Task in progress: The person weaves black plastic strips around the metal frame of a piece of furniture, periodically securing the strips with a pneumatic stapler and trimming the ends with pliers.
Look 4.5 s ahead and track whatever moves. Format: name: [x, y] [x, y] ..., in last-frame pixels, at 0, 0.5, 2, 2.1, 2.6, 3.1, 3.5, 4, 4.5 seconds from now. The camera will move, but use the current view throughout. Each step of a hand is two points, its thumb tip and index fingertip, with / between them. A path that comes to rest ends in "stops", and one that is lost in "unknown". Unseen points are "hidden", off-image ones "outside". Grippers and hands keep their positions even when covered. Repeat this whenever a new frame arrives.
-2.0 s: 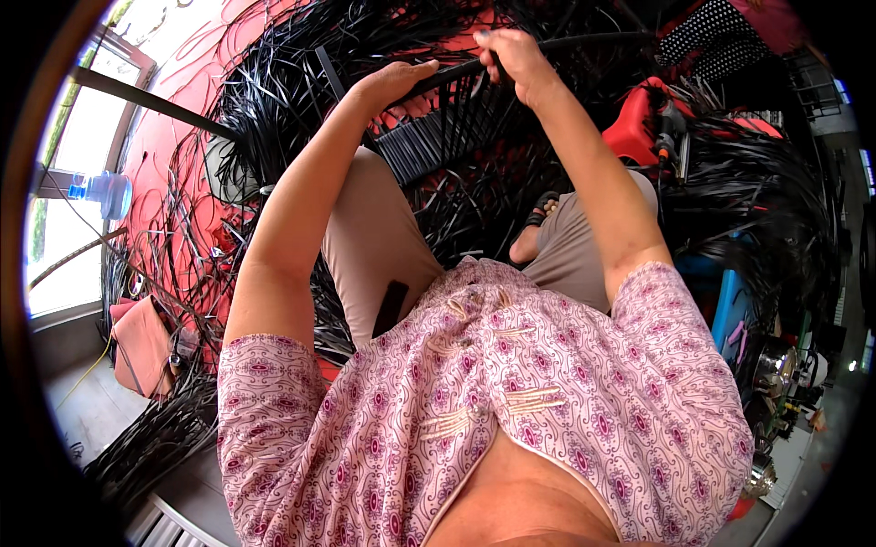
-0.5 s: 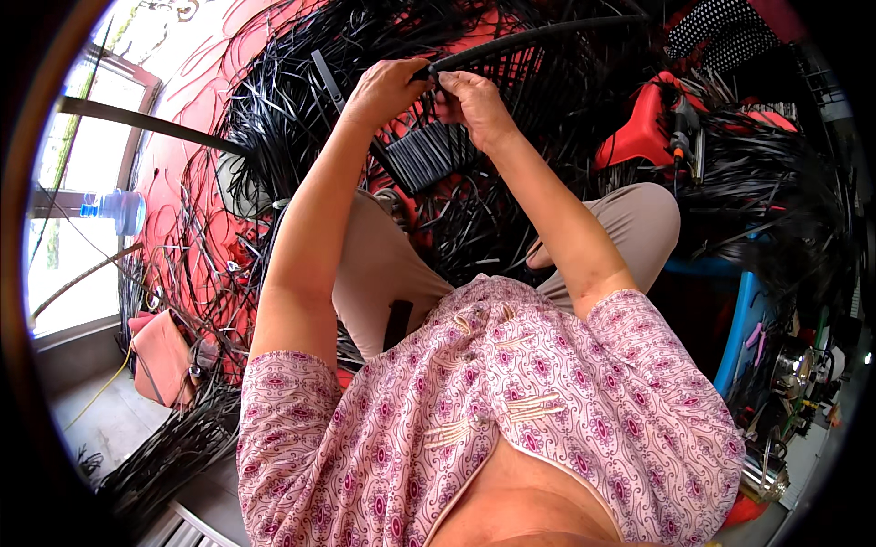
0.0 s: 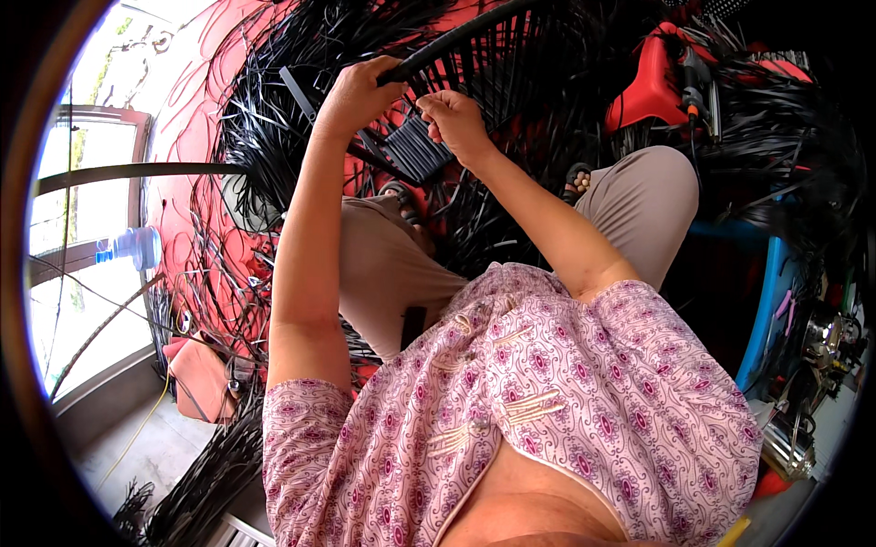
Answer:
black metal furniture frame: [472, 79] [492, 90] [484, 70] [498, 70] [504, 72] [509, 85] [511, 80] [497, 80] [495, 76]
black plastic strip: [412, 104] [414, 102] [323, 37] [341, 49] [419, 181] [398, 276] [428, 290] [408, 290] [408, 260]
left hand: [405, 87]/[404, 70] [401, 79]/[411, 103] [344, 52]/[357, 46] [369, 73]/[383, 69] [539, 248]/[548, 252] [394, 442]/[415, 439] [399, 404]/[399, 428] [401, 96]/[394, 111] [377, 57]/[360, 50]
right hand: [421, 99]/[420, 107] [428, 100]/[426, 116] [399, 88]/[393, 67] [402, 87]/[397, 68] [394, 93]/[384, 72] [397, 110]/[396, 75] [400, 100]/[406, 75] [412, 104]/[416, 84] [397, 94]/[399, 81]

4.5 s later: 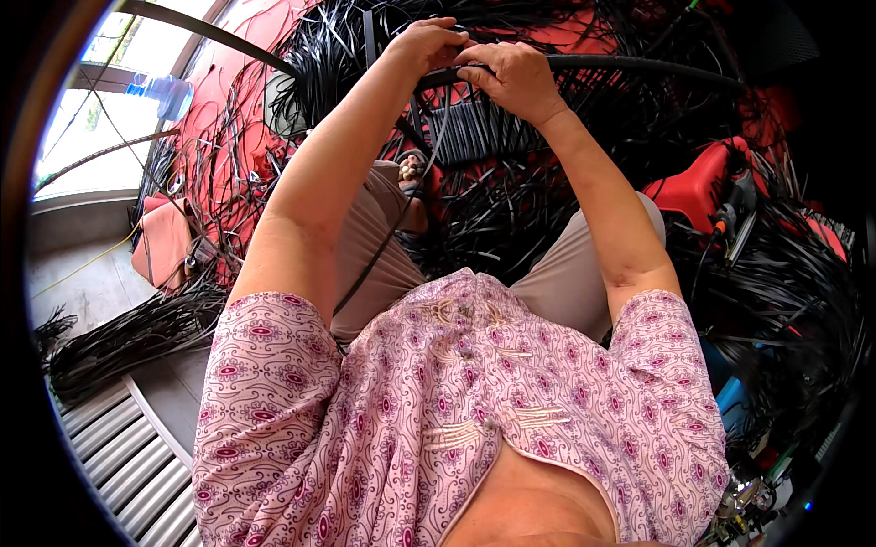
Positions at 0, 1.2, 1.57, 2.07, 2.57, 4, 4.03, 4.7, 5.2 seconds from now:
black metal furniture frame: [554, 103] [555, 82] [558, 81] [563, 82] [536, 100] [592, 101] [594, 102] [582, 96] [557, 87]
black plastic strip: [397, 226] [400, 107] [398, 51] [441, 52] [472, 7] hidden hidden hidden hidden
left hand: [462, 33]/[452, 19] [473, 166]/[455, 116] [462, 86]/[454, 60] [457, 68]/[455, 53] [463, 68]/[468, 47] [440, 57]/[447, 39] [440, 56]/[447, 39] [436, 55]/[445, 36] [427, 45]/[438, 31]
right hand: [459, 75]/[468, 63] [462, 59]/[454, 48] [463, 60]/[456, 51] [456, 48]/[457, 39] unknown

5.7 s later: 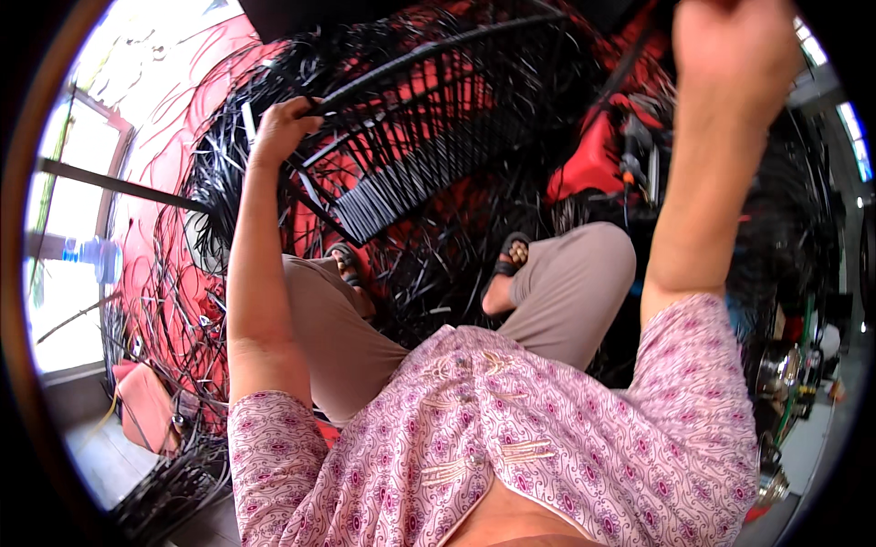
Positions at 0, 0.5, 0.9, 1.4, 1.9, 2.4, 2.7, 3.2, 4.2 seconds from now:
black metal furniture frame: [424, 123] [400, 119] [394, 117] [383, 121] [385, 111] [385, 120] [386, 119] [397, 114] [395, 110]
black plastic strip: [623, 71] [352, 141] [349, 154] [340, 137] [320, 123] [310, 121] [333, 120] [331, 132] [319, 116]
left hand: [317, 121]/[319, 108] [317, 108]/[310, 112] [323, 96]/[312, 108] [329, 98]/[320, 103] [326, 103]/[311, 112] [324, 115]/[311, 114] [317, 121]/[312, 116] [308, 124]/[320, 106] [307, 112]/[317, 97]

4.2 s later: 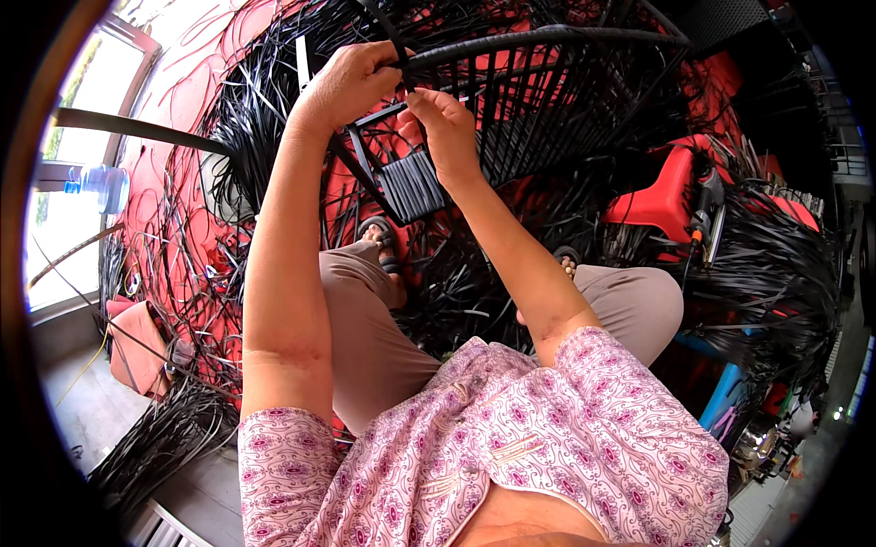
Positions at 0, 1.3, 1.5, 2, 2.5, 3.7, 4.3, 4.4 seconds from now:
black metal furniture frame: [513, 107] [534, 102] [521, 106] [513, 114] [519, 102] stops
black plastic strip: [408, 82] [418, 108] [415, 120] [413, 134] [413, 129] [405, 61] stops
gray and red pneumatic stapler: [710, 202] [721, 201] [719, 184] [753, 158] [462, 143] [449, 150] stops
left hand: [395, 74]/[410, 55] [398, 68]/[411, 50] [392, 73]/[403, 57] [392, 73]/[403, 57] [393, 71]/[406, 50] [391, 72]/[406, 53] [397, 74]/[391, 69] [397, 74]/[390, 70]
right hand: [413, 96]/[406, 97] [710, 210]/[711, 211] [711, 201]/[712, 202] [695, 183]/[706, 174] [474, 183]/[479, 125] [460, 184]/[469, 130] stops

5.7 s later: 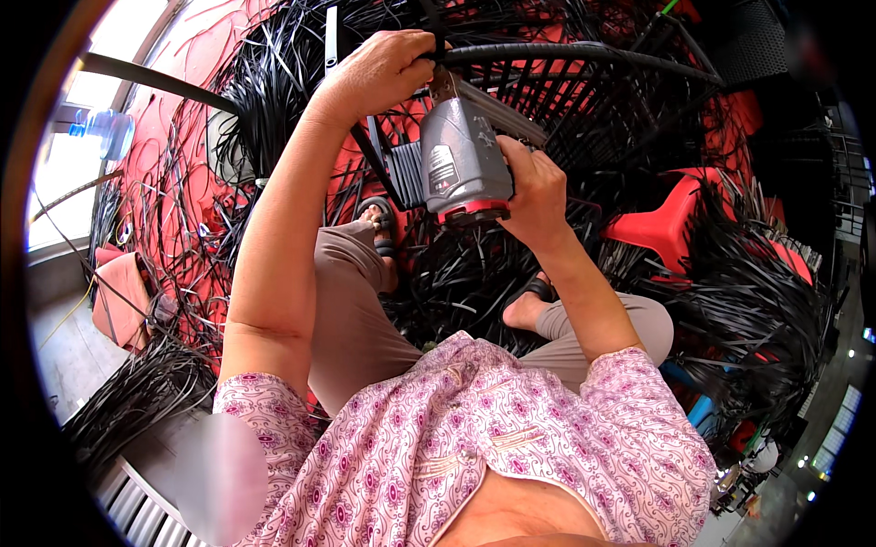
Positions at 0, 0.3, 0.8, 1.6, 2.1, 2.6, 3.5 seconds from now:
black metal furniture frame: [547, 112] [516, 116] [575, 117] [547, 135] [508, 137] stops
black plastic strip: [439, 55] [435, 110] [437, 79] [452, 69] [457, 69] [533, 46] [434, 311]
gray and red pneumatic stapler: [464, 156] [570, 143] [711, 227] hidden hidden hidden [663, 456]
left hand: [422, 62]/[438, 47] [432, 72]/[444, 49] [430, 73]/[441, 47] [455, 87]/[465, 58] [444, 97]/[454, 71] [439, 93]/[450, 73] [455, 89]/[463, 66]
right hand: [482, 179]/[493, 139] [572, 176]/[599, 136] [701, 245]/[721, 248] [434, 61]/[439, 71] [420, 41]/[425, 38] unknown

